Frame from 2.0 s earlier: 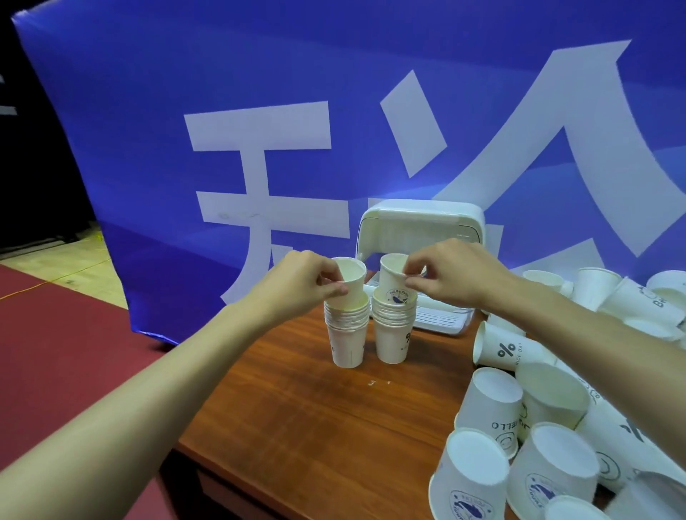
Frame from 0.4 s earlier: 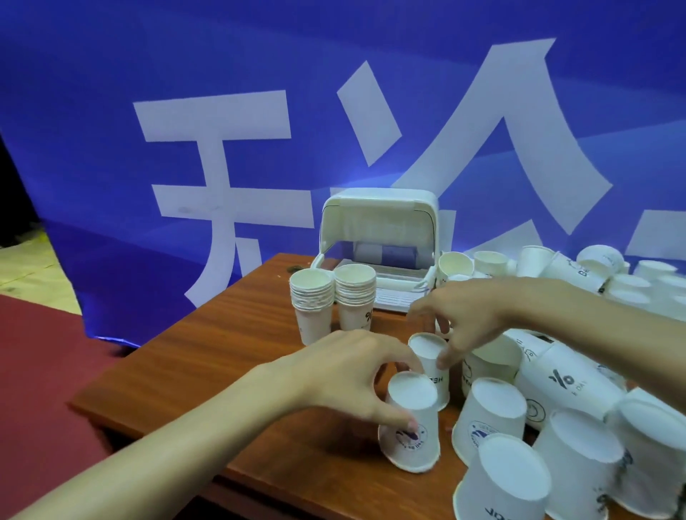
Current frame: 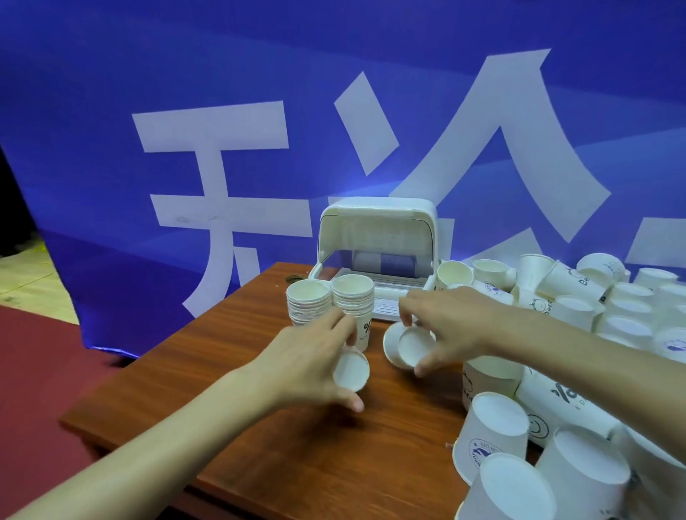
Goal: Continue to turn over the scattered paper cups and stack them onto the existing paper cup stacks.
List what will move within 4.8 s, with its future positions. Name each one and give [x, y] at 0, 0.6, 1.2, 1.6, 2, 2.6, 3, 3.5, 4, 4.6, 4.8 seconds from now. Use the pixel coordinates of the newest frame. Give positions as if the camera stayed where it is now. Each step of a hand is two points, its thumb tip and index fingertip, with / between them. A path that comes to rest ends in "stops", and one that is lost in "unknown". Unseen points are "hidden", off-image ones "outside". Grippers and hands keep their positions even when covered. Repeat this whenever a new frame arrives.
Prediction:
white paper cup with blue logo: [347, 368] [350, 360] [354, 314] [301, 258] [314, 292] [315, 293] [315, 292] stops
white HELLO paper cup: [408, 345] [413, 348] [404, 333] [391, 250] [358, 241] [349, 286] stops
left hand: [369, 402]/[353, 344] [360, 347]/[350, 335] [357, 313]/[350, 313] [298, 251]/[299, 251] [312, 294]/[302, 311] [314, 298]/[308, 310] [315, 298]/[307, 313] [550, 283]/[534, 281] outside outside outside
right hand: [412, 374]/[408, 327] [407, 342]/[399, 323] [419, 321]/[422, 323] [409, 245]/[399, 244] [371, 231]/[367, 231] [349, 293]/[365, 305] [349, 295]/[362, 308] [570, 294]/[557, 281] outside outside outside

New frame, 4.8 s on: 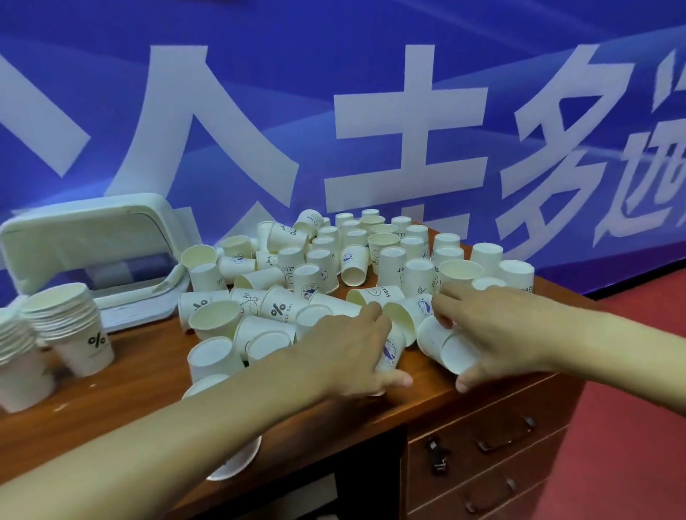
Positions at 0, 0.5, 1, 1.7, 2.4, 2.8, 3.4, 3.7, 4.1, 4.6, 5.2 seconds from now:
white paper cup with blue logo: [388, 351] [378, 355] [374, 341] [322, 277] outside outside outside outside outside stops
white paper cup with blue logo: [448, 344] [441, 349] [437, 337] [386, 251] [13, 265] [18, 266] [43, 301] [50, 297] stops
white paper cup with blue logo: [411, 316] [411, 316] [411, 316] [411, 316] [411, 316] [411, 316] [411, 316] [411, 316] [411, 316] [404, 326] [386, 321]
left hand: [408, 379]/[373, 335] [394, 368]/[380, 317] [379, 343]/[365, 335] [329, 273]/[311, 271] outside outside outside [23, 270]/[14, 269] [312, 260]/[313, 249] [360, 320]/[363, 299] [330, 339]/[341, 298]
right hand: [456, 394]/[445, 329] [428, 353]/[428, 305] [437, 336]/[438, 330] [381, 249]/[380, 238] [28, 255]/[24, 259] [33, 263]/[35, 268] [35, 303]/[64, 309] [48, 282]/[51, 264] [348, 236]/[333, 240] [432, 321]/[410, 322] [397, 334]/[410, 329]

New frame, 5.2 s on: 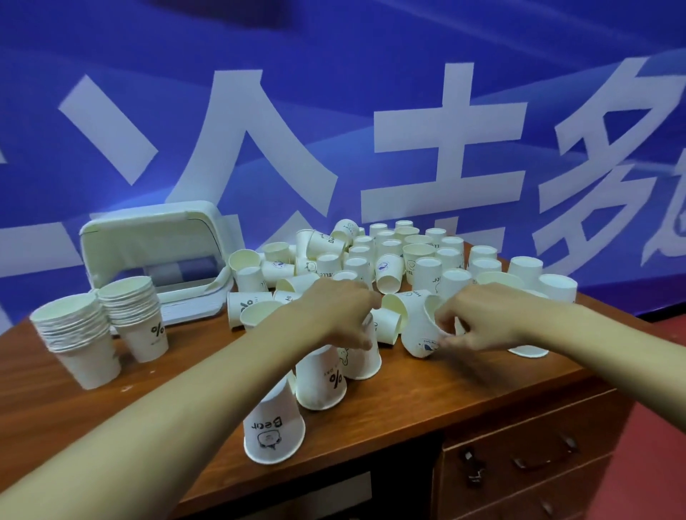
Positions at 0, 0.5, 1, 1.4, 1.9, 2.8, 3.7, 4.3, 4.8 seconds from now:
white paper cup with cartoon print: [361, 352] [402, 348] [407, 354] [384, 340] [331, 264] [27, 278] [65, 302] [53, 299] [53, 299]
white paper cup with blue logo: [426, 327] [437, 330] [453, 333] [452, 325] [363, 244] [106, 258] [114, 286] stops
white Bear paper cup: [273, 423] [273, 423] [273, 423] [273, 423] [273, 423] [273, 423] [273, 423] [273, 423] [200, 416]
white paper cup with blue logo: [260, 360] [260, 360] [260, 360] [260, 360] [260, 360] [260, 360] [260, 360] [260, 360] [225, 364]
left hand: [371, 341]/[380, 303] [392, 375]/[383, 316] [421, 363]/[407, 322] [397, 347]/[375, 341] [335, 251]/[312, 258] [26, 269]/[21, 270] [65, 305]/[52, 321] [188, 302]/[183, 305] unknown
right hand: [436, 341]/[448, 336] [449, 336]/[459, 331] [466, 326]/[475, 326] [462, 315]/[469, 317] [378, 235]/[387, 237] [117, 251]/[117, 252] [115, 291]/[122, 299] [207, 290]/[205, 296] unknown

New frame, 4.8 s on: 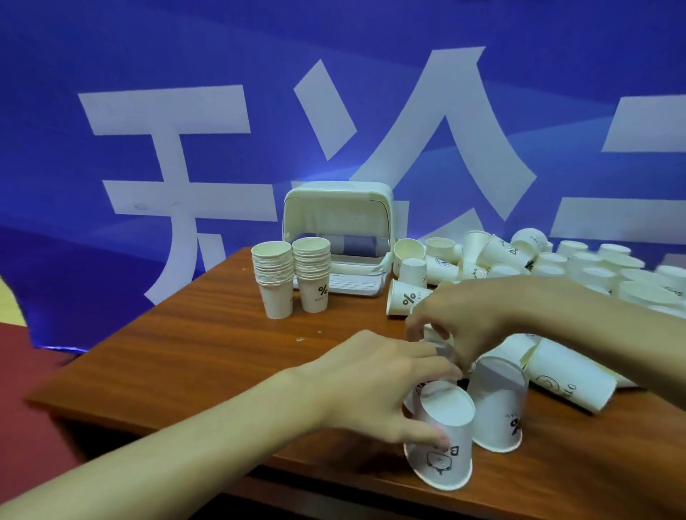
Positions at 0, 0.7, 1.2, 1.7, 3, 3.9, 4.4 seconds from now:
white Bear paper cup: [371, 403] [288, 349] [304, 301] [311, 308] [317, 312] stops
white paper cup with blue logo: [400, 359] [356, 349] [355, 291] [355, 303] [360, 294] stops
white Bear paper cup: [431, 330] [431, 330] [431, 330] [431, 330] [401, 333] [339, 264] [309, 268]
white HELLO paper cup: [470, 359] [470, 359] [470, 359] [470, 359] [468, 356] [398, 287] [358, 253]

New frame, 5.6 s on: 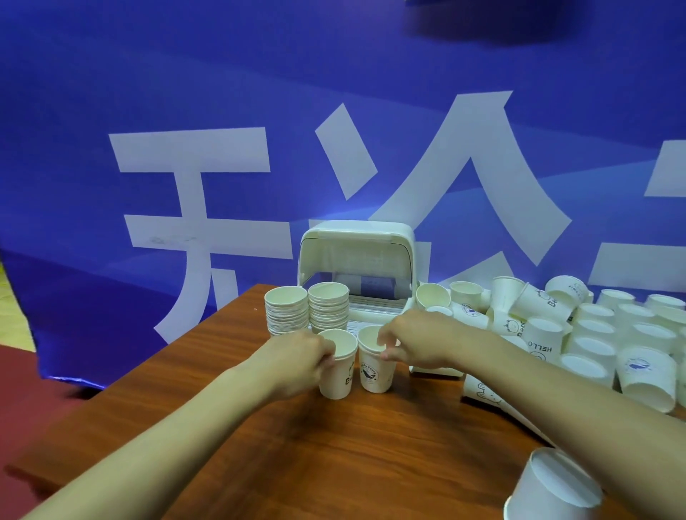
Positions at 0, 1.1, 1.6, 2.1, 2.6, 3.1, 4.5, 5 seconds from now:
white percent-sign paper cup: [554, 488] [497, 425] [450, 428] [436, 399] [439, 416] [416, 383] [338, 344] [335, 342]
white percent-sign paper cup: hidden [548, 418] [542, 412] [521, 407] [547, 381] [502, 326] [376, 337] [377, 335]
left hand: [334, 355]/[329, 358] [521, 458]/[513, 399] [477, 414]/[459, 380] [457, 372]/[445, 351] [469, 377]/[465, 358] [429, 355]/[415, 358] [340, 352]/[334, 357] [457, 348]/[447, 339]
right hand: [380, 352]/[380, 342] [530, 408]/[511, 374] [510, 384]/[512, 374] [508, 369]/[511, 373] [558, 363]/[563, 363] [514, 316]/[521, 319] [375, 345]/[375, 343] [487, 362]/[481, 364]

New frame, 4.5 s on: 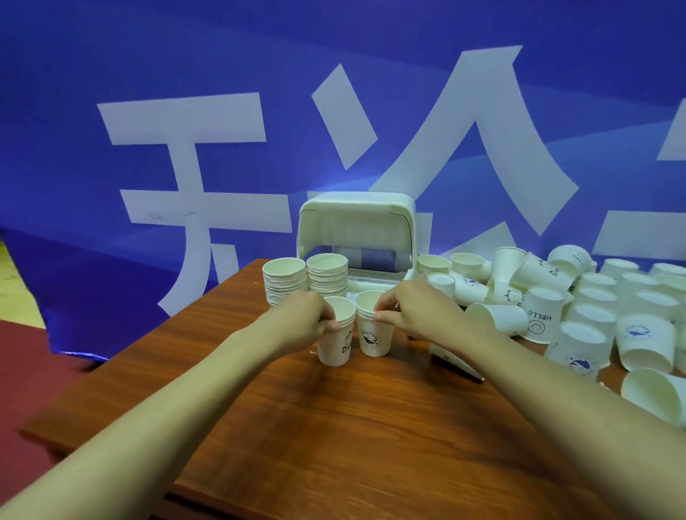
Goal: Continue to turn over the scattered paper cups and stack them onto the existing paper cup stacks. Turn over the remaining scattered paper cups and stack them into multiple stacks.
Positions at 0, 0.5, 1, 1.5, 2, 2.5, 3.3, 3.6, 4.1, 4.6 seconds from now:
white paper cup with cartoon print: [452, 359] [452, 359] [476, 358] [474, 338] [454, 322] [345, 267] [335, 312] [336, 312] [330, 309] [330, 309]
white HELLO paper cup: [660, 452] [660, 452] [663, 449] [553, 379] [509, 331] [385, 261] [373, 305] [373, 305] [373, 298] [373, 298]
left hand: [339, 321]/[333, 326] [454, 315]/[445, 307] [482, 332]/[467, 320] [461, 330]/[464, 333] [459, 311]/[450, 311] [345, 257]/[346, 255] [341, 315]/[327, 328] [341, 315]/[325, 324] [439, 302]/[430, 294] [426, 312]/[422, 291]
right hand: [373, 314]/[373, 313] [484, 328]/[478, 330] [608, 427]/[597, 407] [529, 360]/[545, 354] [507, 324]/[513, 321] [396, 258]/[390, 255] [372, 306]/[378, 315] [371, 306]/[380, 314] [489, 321]/[471, 314] [507, 330]/[504, 334]

